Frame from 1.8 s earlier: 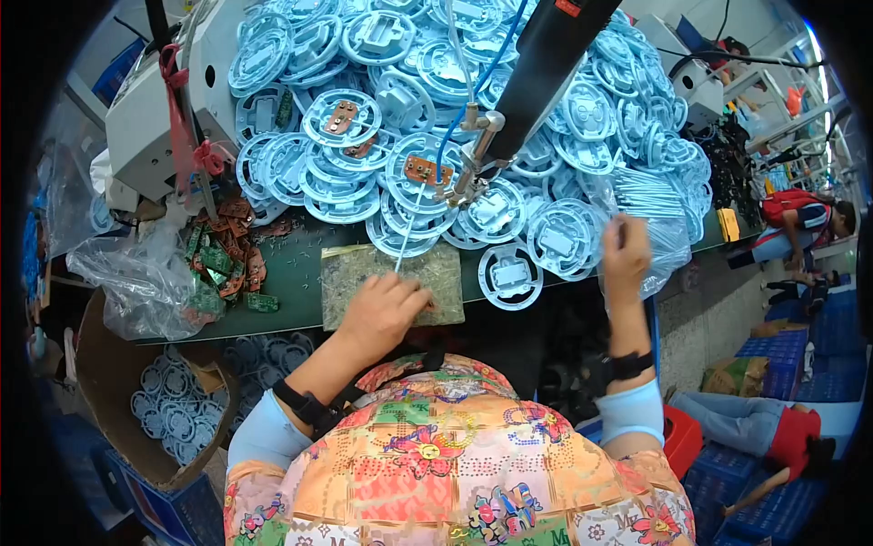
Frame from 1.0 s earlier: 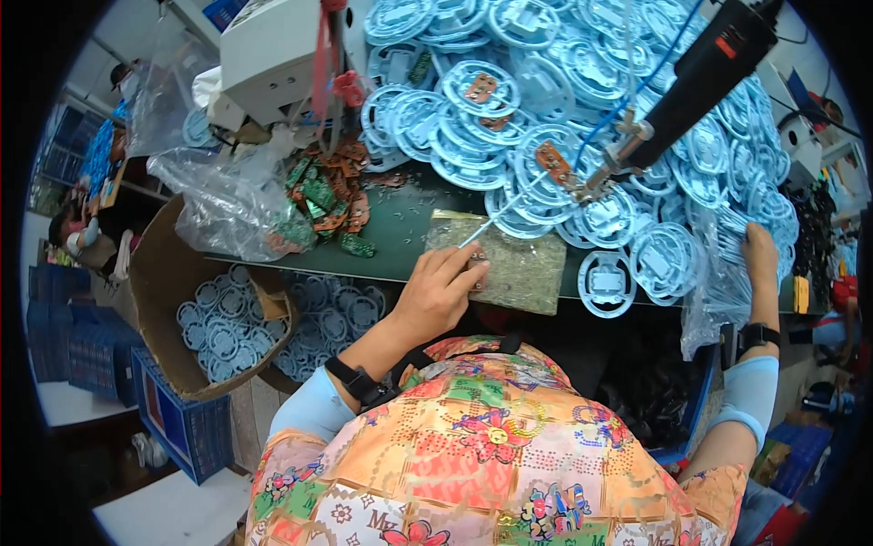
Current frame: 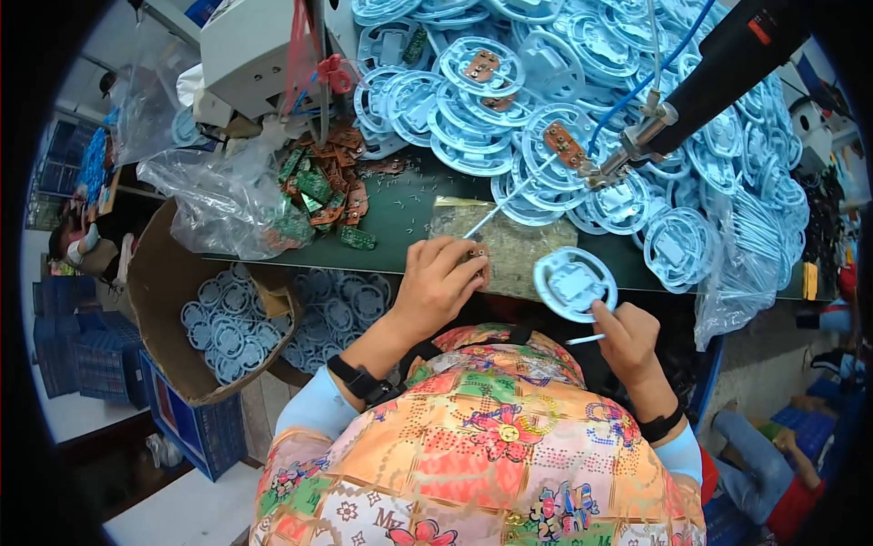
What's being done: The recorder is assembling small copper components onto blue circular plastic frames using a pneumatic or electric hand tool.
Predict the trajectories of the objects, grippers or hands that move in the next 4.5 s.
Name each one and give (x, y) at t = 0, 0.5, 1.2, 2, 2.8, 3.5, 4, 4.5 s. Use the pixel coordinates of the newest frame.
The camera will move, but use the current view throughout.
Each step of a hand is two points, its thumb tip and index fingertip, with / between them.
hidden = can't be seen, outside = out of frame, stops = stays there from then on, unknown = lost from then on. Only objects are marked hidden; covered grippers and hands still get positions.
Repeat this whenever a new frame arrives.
black electric screwdriver: (716, 79) (716, 79) (716, 79) (716, 79) (716, 79) (716, 79) (708, 49) (729, 88)
blue circular plastic frame: (574, 284) (524, 263) (522, 263) hidden (517, 263) stops
copper circuit board: (479, 262) (479, 266) (516, 259) hidden (513, 260) stops
thin blue plastic rod: (589, 339) (585, 295) (584, 293) (572, 275) (570, 277) (571, 278) (585, 284) (582, 282)
left hand: (474, 282)/(484, 259) (471, 275)/(477, 264) (508, 272)/(518, 254) unknown
right hand: (596, 317)/(594, 302) (565, 287)/(552, 267) (558, 291)/(548, 270) (578, 279)/(578, 272) (572, 283)/(573, 275) (569, 280)/(572, 272) (714, 65)/(711, 32) (724, 83)/(705, 21)

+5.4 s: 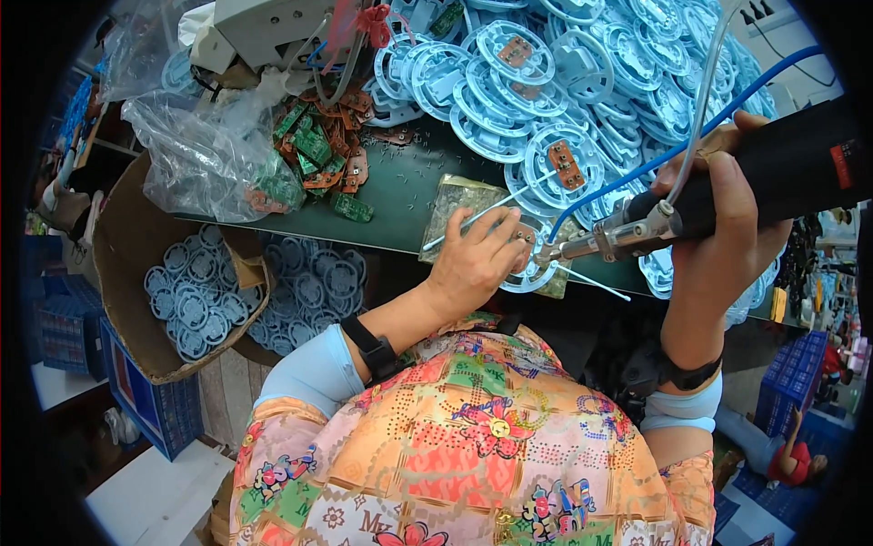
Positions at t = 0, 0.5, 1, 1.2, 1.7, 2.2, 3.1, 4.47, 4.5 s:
black electric screwdriver: (757, 180) (751, 191) (758, 142) (744, 132) (749, 155) (778, 150) (770, 186) (769, 206) (768, 205)
right hand: (720, 160)/(726, 102) (701, 174)/(715, 124) (719, 113)/(726, 63) (699, 103)/(708, 60) (699, 123)/(709, 79) (749, 102)/(752, 57) (734, 163)/(730, 103) (733, 190)/(744, 120) (732, 187)/(744, 121)

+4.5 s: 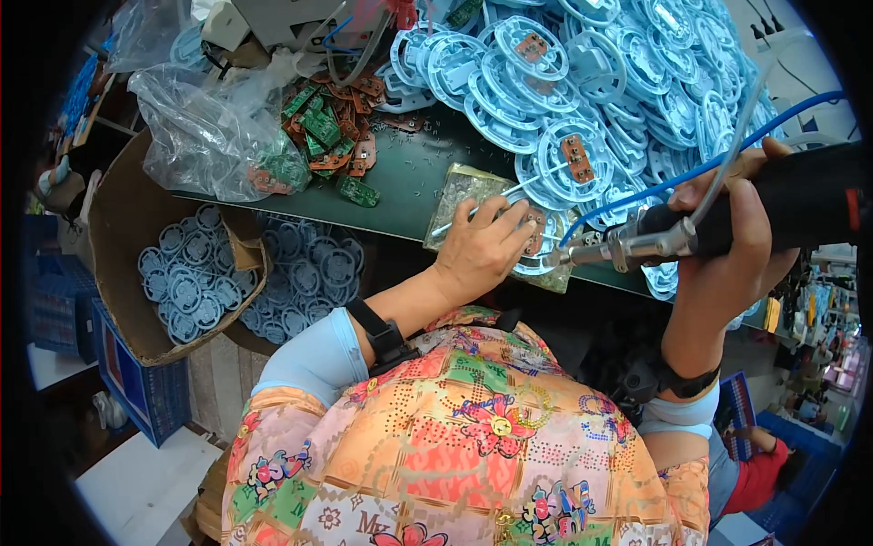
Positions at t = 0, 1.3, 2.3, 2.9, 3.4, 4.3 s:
black electric screwdriver: (771, 207) (760, 163) (767, 144) (769, 140) (768, 154) (756, 161)
copper circuit board: (533, 233) (527, 249) stops
left hand: (520, 244)/(532, 225) (523, 227)/(534, 212) (490, 203)/(495, 191) (511, 233)/(520, 216) (467, 202)/(471, 188) (501, 288)/(524, 248)
right hand: (741, 185)/(752, 125) (747, 133)/(757, 98) unknown

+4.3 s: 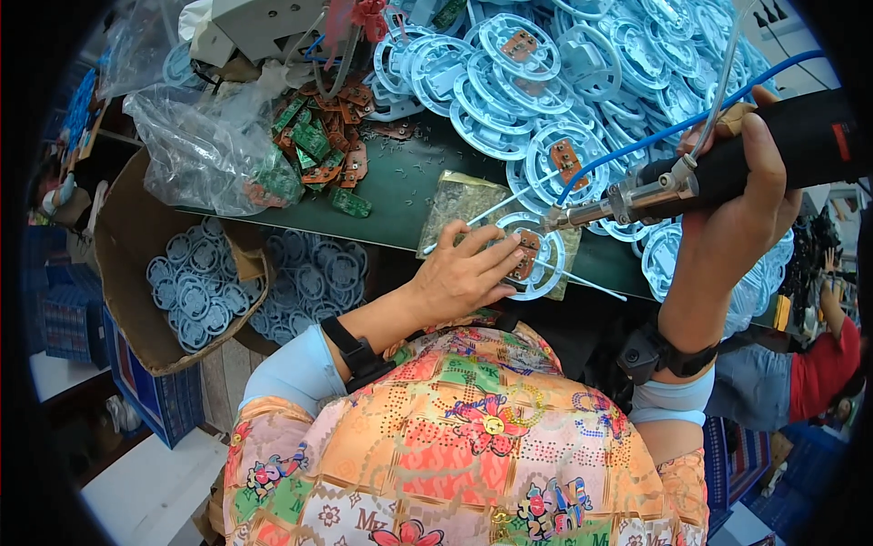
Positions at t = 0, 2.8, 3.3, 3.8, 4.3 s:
black electric screwdriver: (764, 157) (734, 86) stops
blue circular plastic frame: (527, 257) (503, 254) stops
copper circuit board: (524, 255) (503, 252) stops
thin blue plastic rod: (580, 280) (569, 278) (569, 278) (569, 278) (561, 272)

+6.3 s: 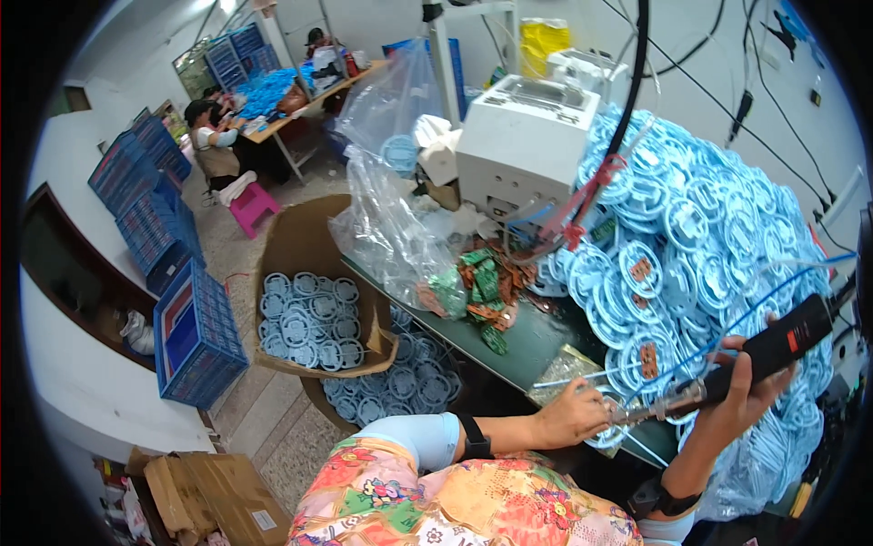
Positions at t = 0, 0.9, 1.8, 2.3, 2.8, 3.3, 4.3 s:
black electric screwdriver: (757, 358) (805, 350) (774, 352) (767, 339) (750, 332) (777, 336) (784, 332)
blue circular plastic frame: (603, 419) (597, 422) (598, 423) (598, 423) (598, 422) (599, 419) (586, 430)
thin blue plastic rod: (644, 448) (635, 453) (636, 457) (636, 455) (634, 456) (635, 451) (574, 478)
left hand: (603, 427)/(606, 416) (588, 429)/(591, 420) (592, 424)/(603, 410) (589, 426)/(597, 417) (588, 426)/(598, 417) (589, 423)/(600, 414) (590, 411)/(604, 395)
right hand: (733, 354)/(774, 329) (775, 330)/(797, 290) (745, 332)/(762, 301) (735, 322)/(755, 295) (725, 317)/(741, 296) (753, 322)/(773, 293) (761, 326)/(778, 307)

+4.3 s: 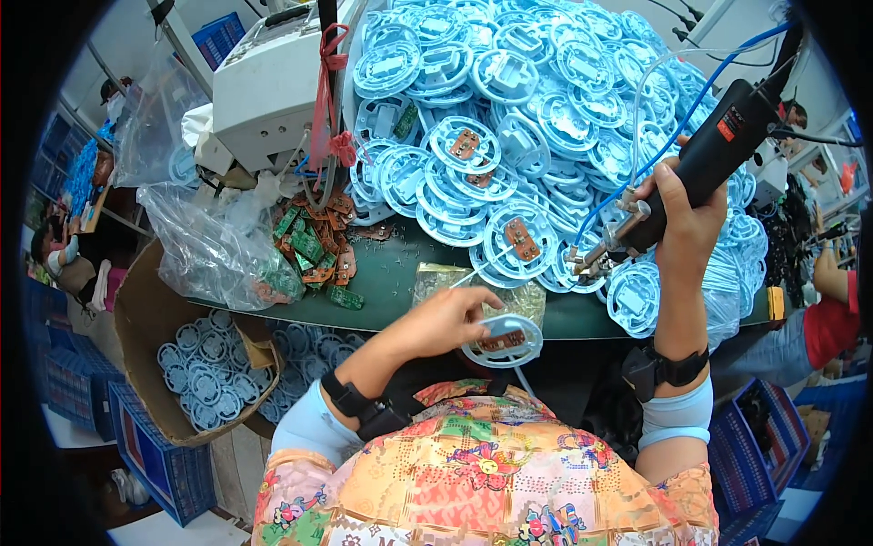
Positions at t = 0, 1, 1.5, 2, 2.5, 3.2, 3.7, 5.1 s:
blue circular plastic frame: (501, 341) (488, 153) (390, 124) stops
copper circuit board: (501, 341) (489, 152) (389, 123) stops
blue frame with copper board and rod: (521, 240) (497, 166) hidden hidden hidden (402, 133) stops
blue circular plastic frame: hidden (521, 246) (521, 246) (509, 261) (505, 291) (525, 276) (502, 316) (475, 319)
blue circular plastic frame: hidden (500, 264) (500, 264) (500, 264) (501, 282) (504, 272) (502, 259) (502, 259)
copper and green circuit board: (345, 298) (345, 298) (345, 298) (345, 298) (344, 300) (342, 304) (418, 301) (469, 318)
left hand: (489, 327)/(498, 301) (463, 130)/(458, 129) (421, 91)/(393, 78) (460, 327)/(462, 313) (341, 308)/(353, 295) (342, 318)/(342, 299) (405, 294)/(409, 292) (463, 326)/(474, 315)
right hand: (660, 166)/(676, 138) (726, 248)/(725, 236) (565, 308)/(572, 286) (521, 303)/(517, 280) (506, 336)/(506, 311) (541, 314)/(541, 300) (532, 337)/(529, 325) (506, 346)/(493, 328)

